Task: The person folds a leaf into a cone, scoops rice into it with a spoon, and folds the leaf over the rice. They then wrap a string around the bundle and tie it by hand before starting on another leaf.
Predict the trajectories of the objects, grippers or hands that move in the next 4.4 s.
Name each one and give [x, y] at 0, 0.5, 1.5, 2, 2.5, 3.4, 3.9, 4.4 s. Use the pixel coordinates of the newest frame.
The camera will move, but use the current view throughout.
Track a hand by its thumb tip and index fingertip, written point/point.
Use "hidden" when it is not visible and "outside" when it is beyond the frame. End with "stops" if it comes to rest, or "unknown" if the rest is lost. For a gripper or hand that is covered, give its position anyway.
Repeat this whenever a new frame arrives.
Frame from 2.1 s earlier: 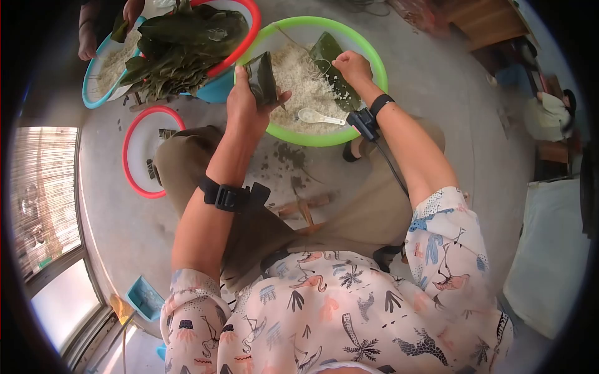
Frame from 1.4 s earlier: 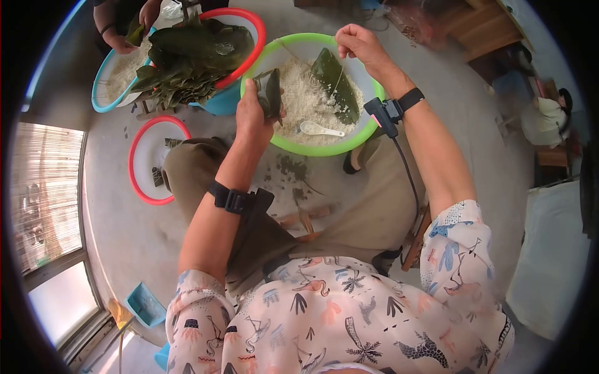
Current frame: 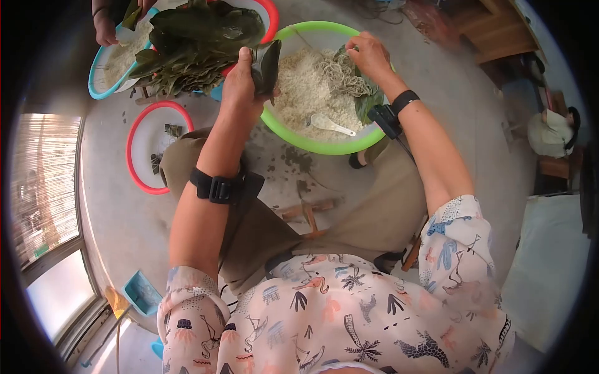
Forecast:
leaf-wrapped rice dumpling: [267, 68] [266, 68] [267, 80] [279, 43] [290, 58] [293, 70] [290, 80] [338, 128]
piece of white string: [341, 56] [331, 72] outside [368, 48] [398, 87] [340, 53] [344, 62] [341, 118]
single green bamboo leaf: [360, 84] [371, 78] stops
left hand: [244, 48]/[268, 58] [243, 48]/[268, 57] [243, 60]/[265, 71] [247, 12]/[283, 23] [276, 35]/[307, 50] [285, 42]/[306, 62] [280, 55]/[276, 70] [335, 105]/[326, 108]
right hand: [353, 49]/[351, 47] [332, 67]/[336, 67] unknown

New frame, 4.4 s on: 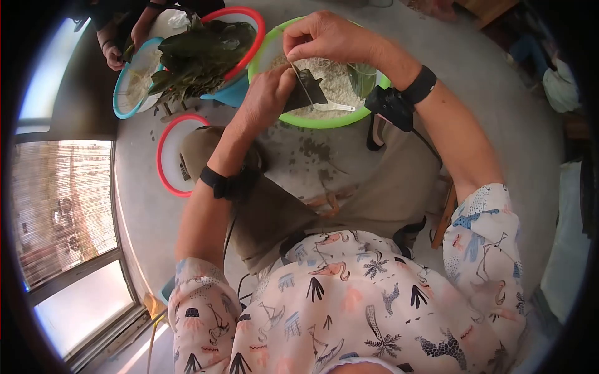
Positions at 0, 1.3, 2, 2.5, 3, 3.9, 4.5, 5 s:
leaf-wrapped rice dumpling: [305, 91] [285, 48] [284, 48] [285, 64] [286, 47] [283, 53] [297, 56] [293, 70]
piece of white string: [300, 79] [268, 39] [285, 37] [293, 60] [292, 45] [281, 55] [300, 54] [297, 70]
left hand: [292, 71]/[293, 78] [267, 37]/[266, 49] [268, 50]/[273, 42] [283, 70]/[276, 55] [269, 58]/[273, 50] [271, 60]/[268, 49] [276, 70]/[278, 55] [287, 79]/[280, 66]
right hand: [294, 58]/[297, 56] [279, 45]/[279, 50] [295, 45]/[295, 54] [299, 55]/[302, 52] [318, 46]/[311, 53] [296, 68]/[300, 67] [299, 57]/[299, 64] [317, 89]/[321, 94]

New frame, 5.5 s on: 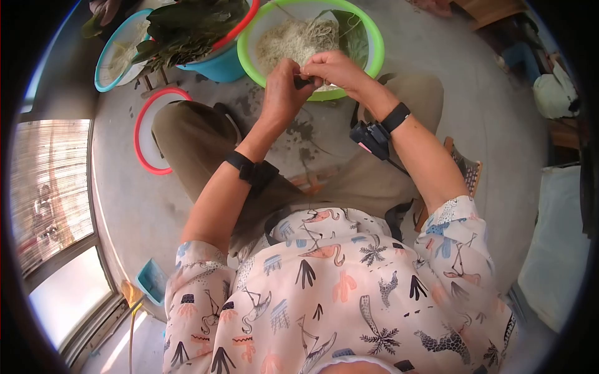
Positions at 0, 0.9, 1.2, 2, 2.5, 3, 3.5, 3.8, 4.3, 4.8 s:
leaf-wrapped rice dumpling: [302, 81] [298, 85] [297, 88] [297, 95] [295, 97] [296, 96] [299, 95] [291, 95] stops
piece of white string: [302, 75] [300, 77] [294, 80] [282, 87] [287, 81] [290, 78] [293, 76] [287, 81] stops
left hand: [312, 85]/[299, 72] [307, 86]/[289, 71] [305, 88]/[282, 78] [270, 92]/[264, 91] [285, 72]/[282, 72] [292, 83]/[287, 84] [288, 80]/[287, 77] [281, 82]/[283, 87] [283, 84]/[284, 87] [283, 88]/[284, 90]
right hand: [305, 71]/[305, 77] [304, 72]/[304, 75] [297, 73]/[298, 77] [288, 78]/[290, 81] [285, 81]/[288, 83] [292, 74]/[289, 78] [293, 71]/[292, 74] [291, 79]/[292, 78] [293, 88]/[297, 85] [298, 85]/[301, 86]

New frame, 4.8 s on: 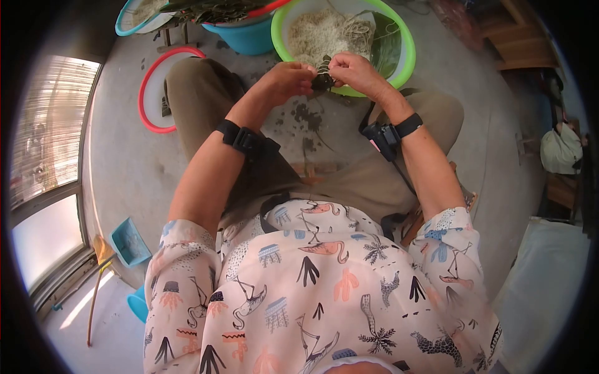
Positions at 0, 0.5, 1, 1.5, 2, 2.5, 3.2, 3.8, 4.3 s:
left hand: [315, 72]/[315, 74] [311, 74]/[308, 76] [314, 76]/[309, 76] [311, 40]/[312, 43] [326, 70]/[319, 63] [328, 64]/[323, 60] [326, 67]/[324, 63] stops
right hand: [331, 73]/[333, 75] [335, 69]/[333, 73] [331, 63]/[325, 68] [327, 68]/[325, 68] [331, 65]/[329, 65] [332, 58]/[331, 58] [333, 65]/[330, 58] [333, 66]/[335, 62] [333, 66]/[337, 64]

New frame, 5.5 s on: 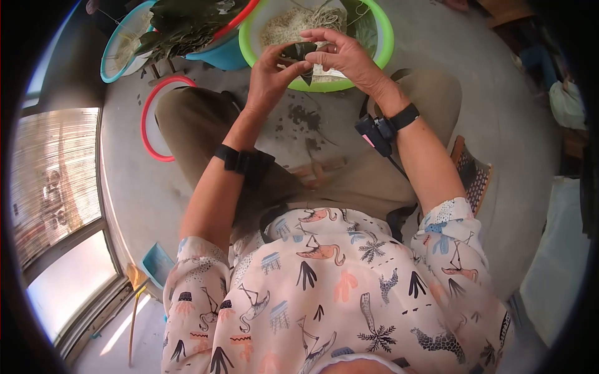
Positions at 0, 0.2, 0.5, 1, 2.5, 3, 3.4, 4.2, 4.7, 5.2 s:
leaf-wrapped rice dumpling: [299, 56] [300, 57] [304, 58] [304, 52] [284, 52] [284, 34] [140, 86] hidden hidden [185, 114]
piece of white string: [299, 51] [300, 53] [304, 57] [301, 51] [277, 51] [285, 34] [141, 85] hidden hidden [185, 114]
left hand: [308, 64]/[298, 47] [306, 62]/[299, 48] [308, 63]/[300, 48] [264, 32]/[281, 42] [256, 47]/[273, 44] [250, 25]/[249, 27] [119, 98]/[119, 99] [184, 3]/outside [248, 22]/[265, 26] [263, 20]/[278, 26]
right hand: [311, 54]/[304, 36] [307, 59]/[301, 42] [307, 55]/[302, 42] [315, 44]/[304, 47] [324, 53]/[327, 46] [308, 39]/[309, 31] [321, 41]/[321, 28] [247, 57]/[234, 8] [332, 72]/[330, 62] [323, 72]/[318, 63]

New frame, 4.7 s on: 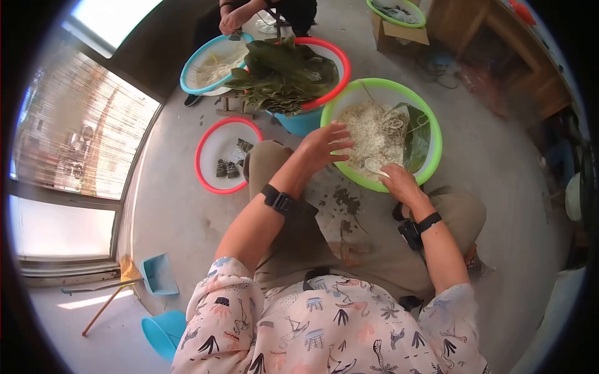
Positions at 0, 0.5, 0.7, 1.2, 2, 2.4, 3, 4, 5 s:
left hand: [337, 122]/[346, 126] [350, 127]/[356, 132] [348, 126]/[355, 131] [350, 129]/[357, 132] [351, 130]/[358, 132] [359, 140]/[362, 138] [351, 138]/[355, 139] [325, 92]/[333, 91] [302, 85]/[314, 85]
right hand: [382, 178]/[383, 169] [376, 176]/[374, 168] [371, 175]/[369, 166] [368, 176]/[367, 169] [369, 175]/[366, 168] [376, 184]/[375, 178] [372, 176]/[373, 172] [356, 142]/[356, 138] [320, 77]/[325, 69]

